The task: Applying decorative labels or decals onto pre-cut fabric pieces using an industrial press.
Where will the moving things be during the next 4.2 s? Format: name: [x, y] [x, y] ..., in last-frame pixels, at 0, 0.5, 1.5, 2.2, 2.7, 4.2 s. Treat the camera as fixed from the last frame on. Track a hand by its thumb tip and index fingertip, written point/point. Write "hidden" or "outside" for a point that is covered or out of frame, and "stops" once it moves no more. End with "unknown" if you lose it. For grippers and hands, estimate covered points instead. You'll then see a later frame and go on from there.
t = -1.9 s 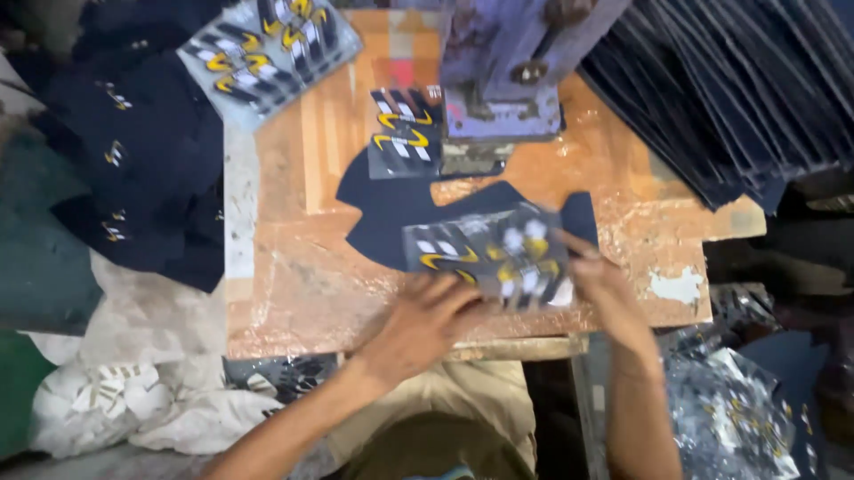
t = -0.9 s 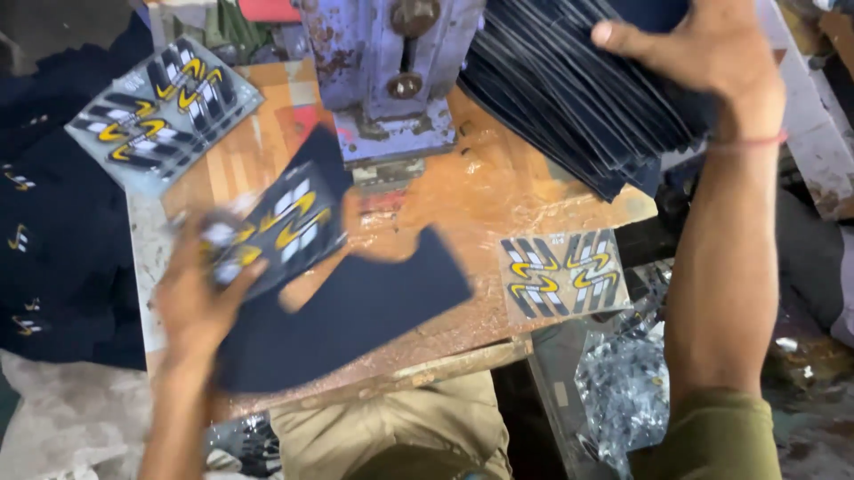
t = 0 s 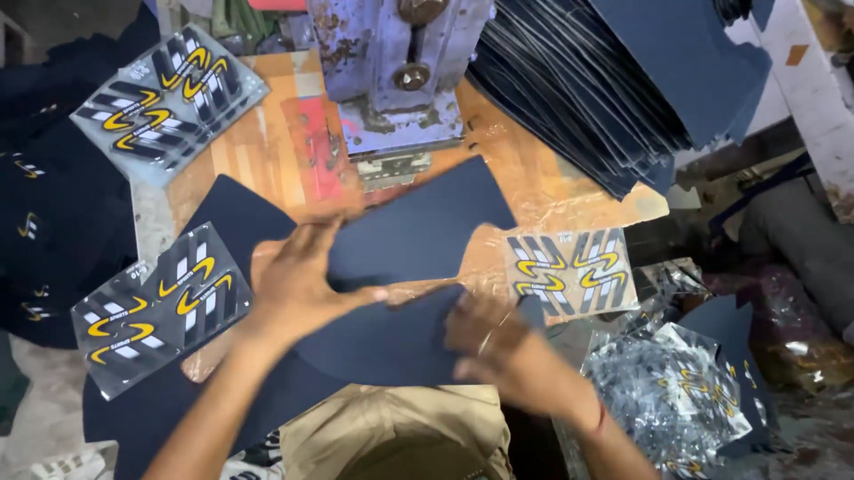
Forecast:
navy fabric shoe upper: [380, 300] [361, 263] [337, 227] [363, 249] [373, 249] [367, 244]
clear sheet of yellow-white decals: [571, 272] [571, 272] [380, 276] [341, 159] [340, 161] [328, 203]
left hand: [383, 302]/[352, 220] [351, 210]/[299, 152] [360, 264]/[353, 203] [365, 250]/[331, 201] [368, 249]/[335, 200] [394, 313]/[400, 293]
right hand: [459, 374]/[451, 341] [419, 201]/[430, 156] [465, 294]/[452, 284] [423, 187]/[424, 166] [422, 185]/[422, 168] [371, 332]/[378, 310]

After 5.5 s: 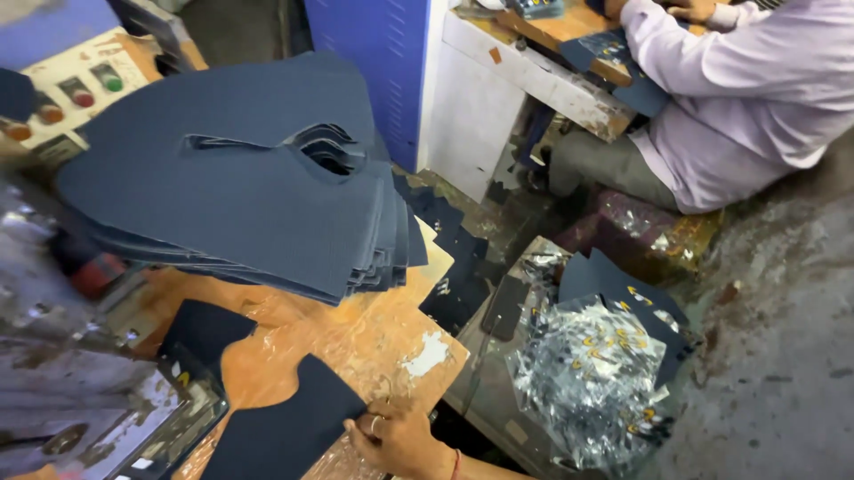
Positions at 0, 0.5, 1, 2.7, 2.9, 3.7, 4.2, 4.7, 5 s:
navy fabric shoe upper: [274, 427] [266, 439] [250, 442] [240, 466] [219, 469] [219, 469] [219, 469] [219, 469] outside
clear sheet of yellow-white decals: outside outside outside outside outside outside [352, 399] [387, 350] [387, 354]
right hand: [347, 427]/[366, 437] [350, 421]/[369, 442] [354, 401]/[371, 420] [373, 379]/[388, 392] [365, 370]/[375, 373] outside [345, 383]/[343, 364] [353, 405]/[370, 393] [360, 389]/[372, 388]

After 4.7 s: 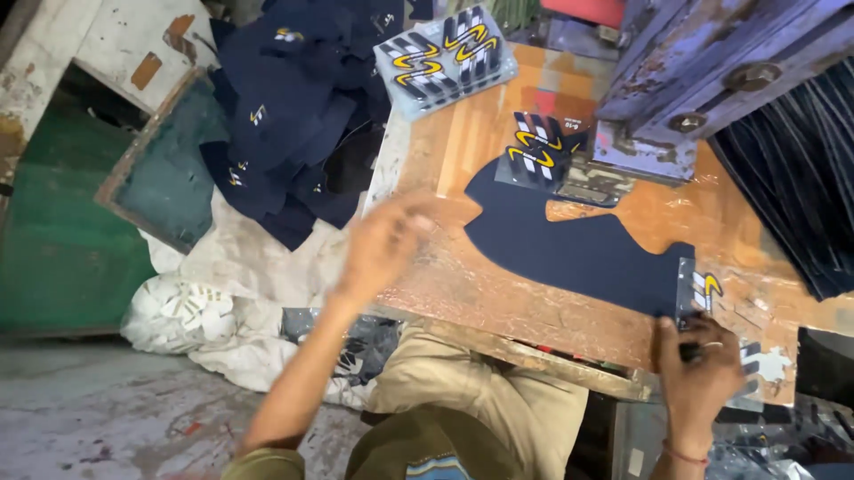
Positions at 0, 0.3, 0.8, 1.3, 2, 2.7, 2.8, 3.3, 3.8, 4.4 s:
navy fabric shoe upper: [547, 247] [556, 248] [549, 244] [544, 239] [402, 283] [358, 297] stops
navy fabric shoe upper: hidden hidden hidden hidden outside [557, 310] [556, 309] [562, 235] [572, 231] [555, 222]
clear sheet of yellow-white decals: [714, 327] [722, 331] [730, 328] [734, 340] [778, 352] [778, 352] [778, 352] [778, 352] [767, 381] [576, 245]
clear sheet of yellow-white decals: [550, 153] [550, 153] [550, 153] [562, 151] [383, 204] [396, 211] stops
left hand: [421, 225]/[423, 201] [495, 274]/[498, 243] [500, 197]/[481, 146] [543, 156]/[521, 106] [367, 229]/[333, 164] [559, 287]/[554, 204] [561, 280]/[558, 198] [575, 192]/[569, 117] [560, 220]/[560, 172] [562, 241]/[574, 186]
right hand: [659, 323]/[674, 333] [688, 325]/[695, 335] [719, 319]/[725, 324] [717, 327]/[723, 331] outside [606, 356]/[620, 320] [622, 315]/[649, 276] [635, 207]/[670, 176] [776, 416]/[793, 436] [621, 259]/[632, 231]

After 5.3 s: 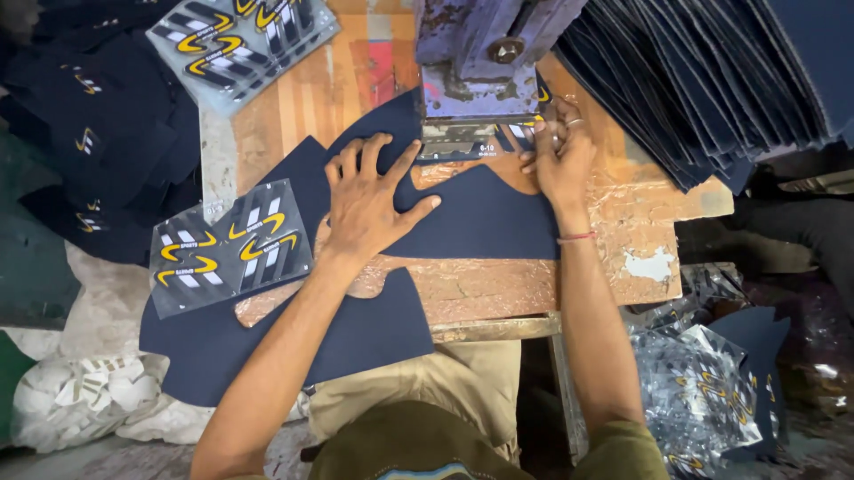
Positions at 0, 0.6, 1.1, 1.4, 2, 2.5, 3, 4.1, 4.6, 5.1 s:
navy fabric shoe upper: [240, 347] [240, 347] [283, 344] [320, 350] [265, 348] [285, 332] [67, 161] [67, 161] hidden hidden
navy fabric shoe upper: [420, 213] [432, 213] [424, 228] [416, 228] [401, 227] [401, 227] [401, 227] [401, 236] [420, 234] [269, 338]
clear sheet of yellow-white decals: [491, 133] [493, 137] [486, 150] [486, 150] [486, 150] [486, 150] [486, 150] [486, 150] [484, 130] [281, 236]
clear sheet of yellow-white decals: [229, 248] [229, 248] [252, 258] [261, 288] outside [520, 273] [577, 233] [608, 252] [624, 246] [663, 280]
left hand: [436, 204]/[414, 150] [436, 206]/[414, 151] [295, 210]/[265, 156] [252, 271]/[211, 261] [266, 445]/[267, 435] [267, 340]/[213, 278] [257, 282]/[250, 250] [351, 235]/[330, 195] [400, 125]/[382, 102] [209, 254]/[167, 236]
right hand: [539, 122]/[549, 100] [536, 124]/[547, 102] [541, 243]/[547, 232] [494, 259]/[498, 250] [306, 244]/[295, 211] [580, 234]/[595, 232] [529, 253]/[547, 258] [569, 250]/[572, 238] [570, 250]/[575, 240] [769, 31]/outside

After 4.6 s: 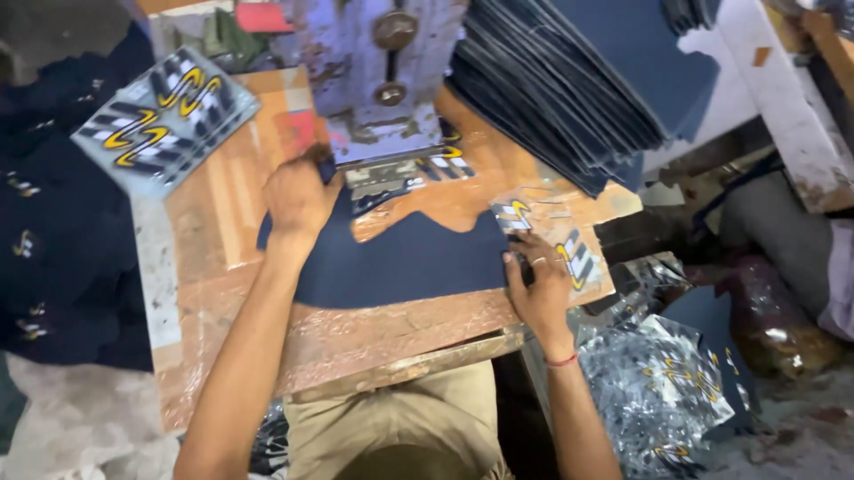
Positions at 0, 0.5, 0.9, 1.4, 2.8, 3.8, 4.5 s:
navy fabric shoe upper: [374, 264] [246, 391] [271, 388] [244, 382] stops
navy fabric shoe upper: hidden [641, 27] [679, 30] [586, 103] [371, 247] [379, 254] [378, 252]
clear sheet of yellow-white decals: [416, 167] [246, 293] [247, 289] [226, 289] stops
clear sheet of yellow-white decals: [547, 240] [565, 256] [565, 256] [565, 256] [589, 266] [412, 176] [416, 171]
left hand: [344, 174]/[324, 158] [178, 324]/[134, 314] [297, 294]/[258, 246] [269, 268]/[271, 214] [363, 235]/[343, 193] [370, 243]/[340, 196] [373, 239]/[350, 194]
right hand: [511, 255]/[514, 246] [602, 57]/outside [653, 5]/outside [596, 243]/[573, 223] [638, 292]/[642, 300] [463, 157]/[462, 136] [463, 153]/[465, 130]

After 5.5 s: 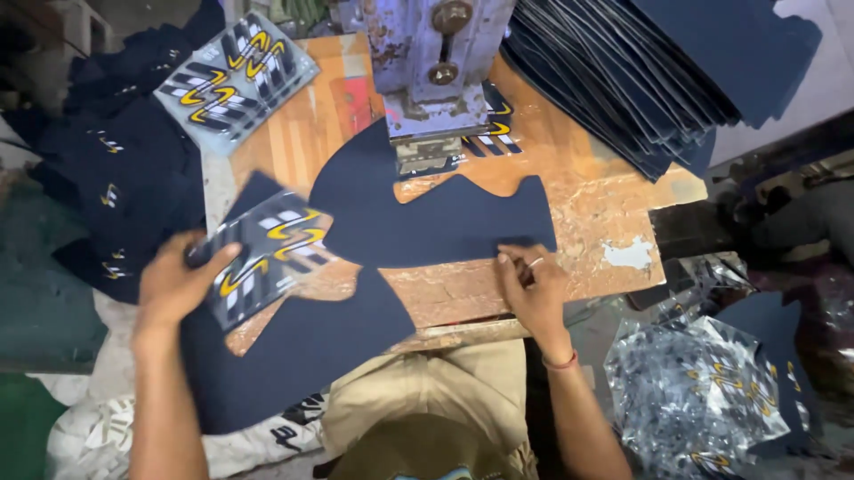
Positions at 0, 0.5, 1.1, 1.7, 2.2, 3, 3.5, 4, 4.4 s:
navy fabric shoe upper: [267, 353] [351, 317] [358, 313] [103, 230] [133, 166] stops
navy fabric shoe upper: [407, 224] [390, 230] [390, 230] [390, 230] [390, 230] [399, 223] [386, 254] [293, 323] [277, 338]
navy fabric shoe upper: hidden hidden hidden hidden hidden [691, 1] [691, 1] outside [501, 203]
clear sheet of yellow-white decals: [264, 253] [361, 252] [377, 431] [500, 238] hidden hidden hidden hidden hidden
clear sheet of yellow-white decals: [467, 140] [467, 140] [467, 140] [467, 140] [467, 140] [467, 140] [416, 169] [276, 250] [260, 248]
clear sheet of yellow-white decals: [236, 80] [236, 80] [236, 80] [236, 80] [231, 77] [547, 232] [563, 235] [605, 247] [605, 247]
left hand: [238, 252]/[198, 233] [316, 247]/[300, 204] [360, 236]/[347, 210] [175, 255]/[145, 237] [257, 119]/[245, 105] [371, 196]/[351, 150] [360, 168]/[341, 141] [224, 270]/[175, 236] [277, 194]/[326, 172]
right hand: [502, 255]/[503, 245] [408, 244]/[426, 184] [442, 411]/[422, 408] [539, 236]/[549, 234] [804, 344]/[816, 328] [592, 242]/[592, 237] [612, 226]/[627, 212] outside [534, 281]/[510, 241]

